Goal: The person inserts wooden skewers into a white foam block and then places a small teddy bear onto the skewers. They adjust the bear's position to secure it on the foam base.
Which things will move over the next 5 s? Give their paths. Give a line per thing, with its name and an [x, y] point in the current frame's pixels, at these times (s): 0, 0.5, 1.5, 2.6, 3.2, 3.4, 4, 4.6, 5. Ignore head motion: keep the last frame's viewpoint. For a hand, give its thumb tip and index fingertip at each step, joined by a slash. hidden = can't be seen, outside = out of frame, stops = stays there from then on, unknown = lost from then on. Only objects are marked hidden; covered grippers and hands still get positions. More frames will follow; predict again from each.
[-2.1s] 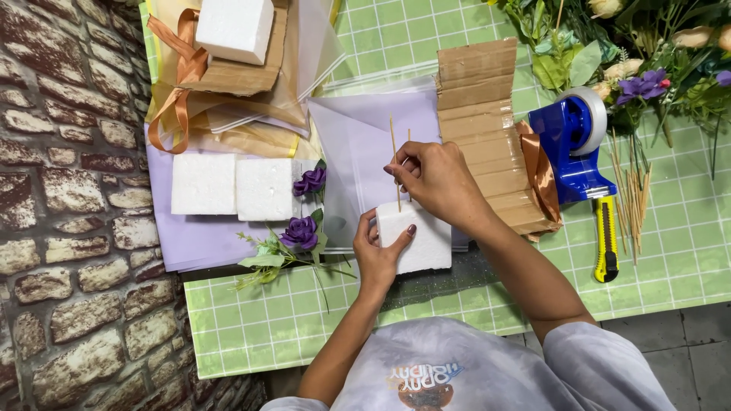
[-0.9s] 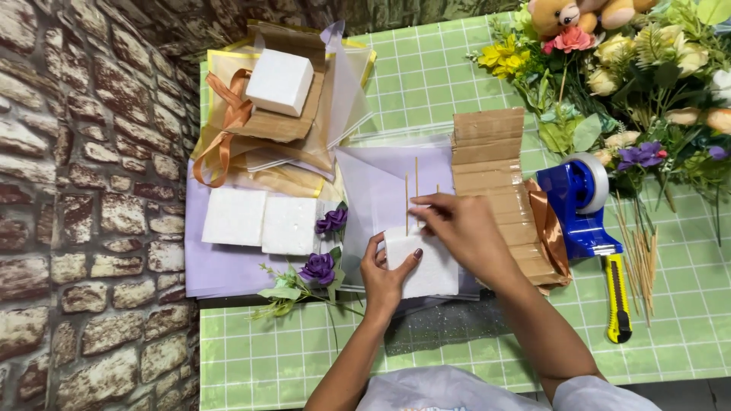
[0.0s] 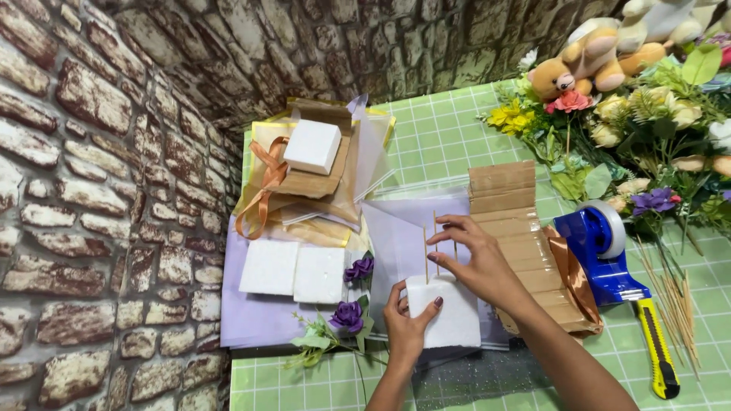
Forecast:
white foam block: [445, 313] [450, 313] [443, 302] [443, 303] [441, 302] [436, 301] [434, 303] [437, 304] [443, 305]
left hand: [441, 300]/[416, 284] [448, 304]/[419, 282] [440, 292]/[415, 274] [444, 294]/[416, 270] [441, 293]/[413, 272] [438, 292]/[406, 271] [440, 296]/[411, 270] [441, 297]/[413, 273] [445, 296]/[417, 271]
right hand: [431, 255]/[427, 245] [426, 261]/[431, 268] [428, 256]/[425, 256] [422, 265]/[424, 267] [444, 255]/[440, 259] [444, 257]/[437, 267] [422, 267]/[423, 269] [423, 270]/[421, 273] [425, 265]/[424, 266]

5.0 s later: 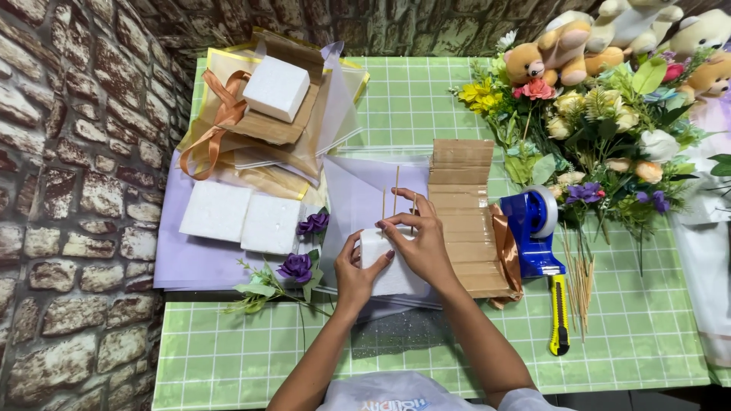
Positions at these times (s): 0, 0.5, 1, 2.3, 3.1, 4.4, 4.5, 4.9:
wooden skewer: [396, 192] [390, 200] [394, 199] [385, 197] [407, 204] [393, 205] [390, 199] [406, 201]
wooden skewer: [413, 208] [406, 217] [410, 214] [398, 206] [420, 220] [406, 215] [404, 215] [419, 223]
left hand: [394, 254]/[371, 229] [388, 257]/[365, 236] [392, 255]/[370, 234] [379, 252]/[356, 227] [375, 266]/[364, 235] [375, 257]/[361, 231] stops
right hand: [380, 222]/[379, 223] [406, 216]/[421, 192] [404, 215]/[404, 218] [377, 236]/[376, 222] [409, 254]/[424, 218] [420, 249]/[424, 251] [417, 253]/[421, 256] [410, 270]/[431, 238]

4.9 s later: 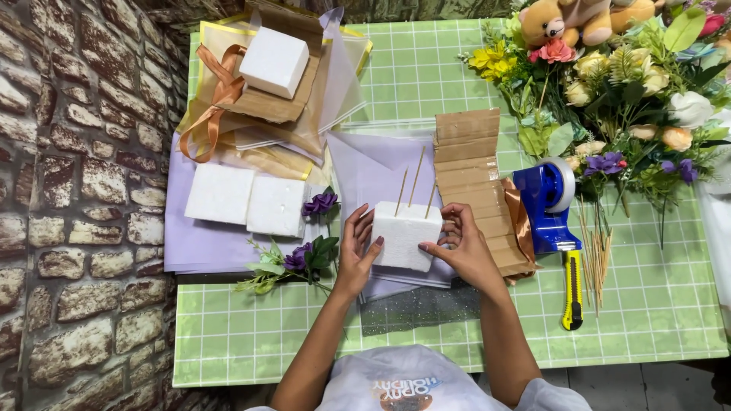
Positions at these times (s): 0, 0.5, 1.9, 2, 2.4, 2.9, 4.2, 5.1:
white foam block: [404, 237] [404, 238] [395, 236] [394, 236] [390, 236] [386, 239] [399, 261] [403, 272]
small tan teddy bear: [565, 16] [565, 16] [563, 5] [565, 1] [576, 2] outside [493, 186] [460, 168]
wooden skewer: [401, 192] [392, 198] [387, 180] [386, 179] [383, 181] [380, 184] [396, 203] [401, 225]
wooden skewer: [417, 177] [409, 182] [401, 171] [401, 171] [398, 173] [396, 178] [411, 194] [413, 214]
wooden skewer: [431, 199] [423, 206] [414, 185] [413, 185] [409, 186] [407, 189] [424, 212] [430, 233]
left hand: [381, 238]/[367, 207] [387, 245]/[373, 215] [383, 233]/[366, 214] [382, 233]/[366, 214] [381, 234]/[364, 217] [377, 234]/[363, 220] [389, 257]/[373, 231] [403, 276]/[381, 240]
right hand: [423, 248]/[443, 214] [422, 250]/[443, 218] [565, 2]/outside [565, 6]/outside [612, 19]/outside [656, 10]/outside [472, 207]/[490, 184] [463, 175]/[446, 172]

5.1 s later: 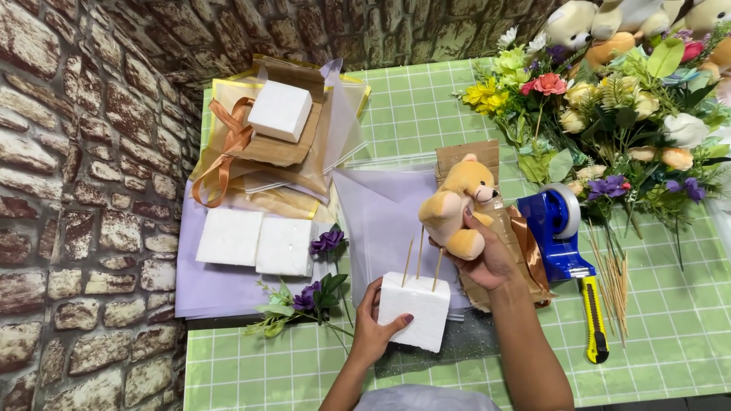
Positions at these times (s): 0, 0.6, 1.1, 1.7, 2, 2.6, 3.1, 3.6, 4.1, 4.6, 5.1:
white foam block: [413, 312] [415, 313] [416, 301] [394, 224] [400, 222] [405, 237] [407, 248] stops
small tan teddy bear: [459, 208] [448, 206] [452, 200] [459, 170] [459, 159] [472, 163] [455, 156] [440, 161] [437, 155] [436, 151] [416, 164]
wooden skewer: [408, 263] [410, 265] [411, 250] [367, 179] [381, 172] [392, 190] [401, 200] [403, 205] [401, 205] [403, 205] [399, 216]
wooden skewer: [419, 251] [422, 256] [420, 245] [377, 170] [394, 164] [403, 177] [413, 196] [411, 203] stops
wooden skewer: [437, 269] [440, 273] [440, 257] [393, 174] [410, 170] [419, 191] [427, 209] stops
left hand: [413, 316]/[389, 278] [413, 316]/[387, 277] [410, 299]/[384, 269] [387, 224]/[360, 208] [395, 219]/[378, 205] [397, 234]/[380, 212] [401, 243]/[395, 210] [405, 246]/[399, 210] stops
right hand: [465, 211]/[449, 208] [454, 213]/[443, 210] [454, 208]/[442, 195] [459, 176]/[443, 171] [458, 166]/[447, 161] [467, 181]/[459, 166] [486, 175]/[451, 162] [444, 173]/[443, 166] [428, 164]/[442, 161] [423, 159]/[440, 156] [421, 174]/[424, 162]

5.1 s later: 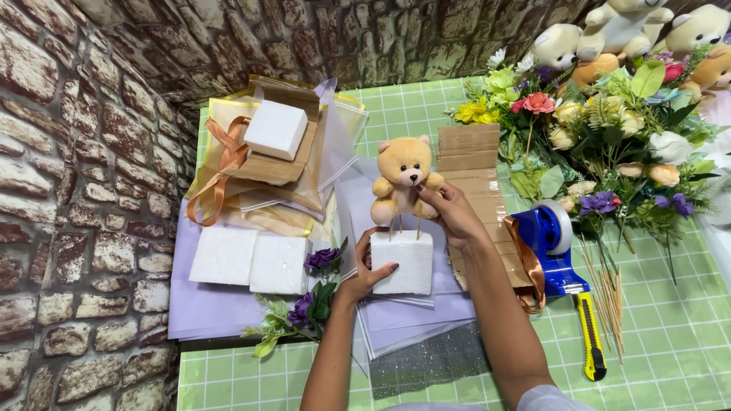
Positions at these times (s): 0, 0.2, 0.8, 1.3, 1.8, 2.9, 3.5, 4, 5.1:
small tan teddy bear: [405, 183] [404, 188] [402, 204] [399, 198] [398, 198] [393, 199] stops
left hand: [398, 265]/[387, 228] [398, 263]/[387, 229] [396, 262]/[381, 227] [397, 261]/[366, 208] [396, 258]/[366, 213] [394, 257]/[367, 222] [399, 258]/[371, 217] [384, 245]/[375, 223] [371, 239]/[371, 224]
right hand: [411, 192]/[414, 180] [419, 195]/[416, 186] [413, 222]/[415, 219] [403, 238]/[432, 201] [392, 249]/[426, 209] [390, 246]/[418, 211] [381, 207]/[390, 209] [383, 214]/[390, 215] [377, 213]/[381, 205]

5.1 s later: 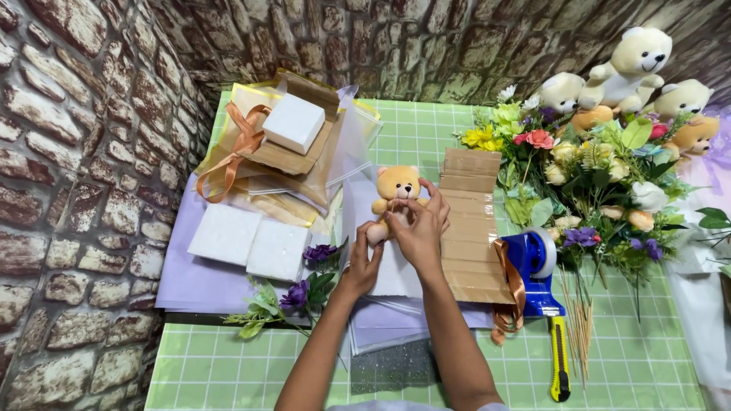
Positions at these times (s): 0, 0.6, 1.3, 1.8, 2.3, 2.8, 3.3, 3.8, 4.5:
left hand: [376, 240]/[377, 226] [376, 241]/[377, 224] [376, 240]/[377, 223] [375, 241]/[378, 225] [370, 245]/[371, 228] [378, 247]/[364, 220] [391, 271]/[377, 239] [390, 272]/[382, 249] [374, 255]/[378, 244]
right hand: [386, 216]/[390, 209] [392, 211]/[395, 213] [403, 213]/[409, 212] [428, 225]/[440, 206] [428, 236]/[418, 238] [405, 242]/[437, 219] [412, 245]/[441, 220] [409, 257]/[427, 226] [424, 251]/[434, 235]

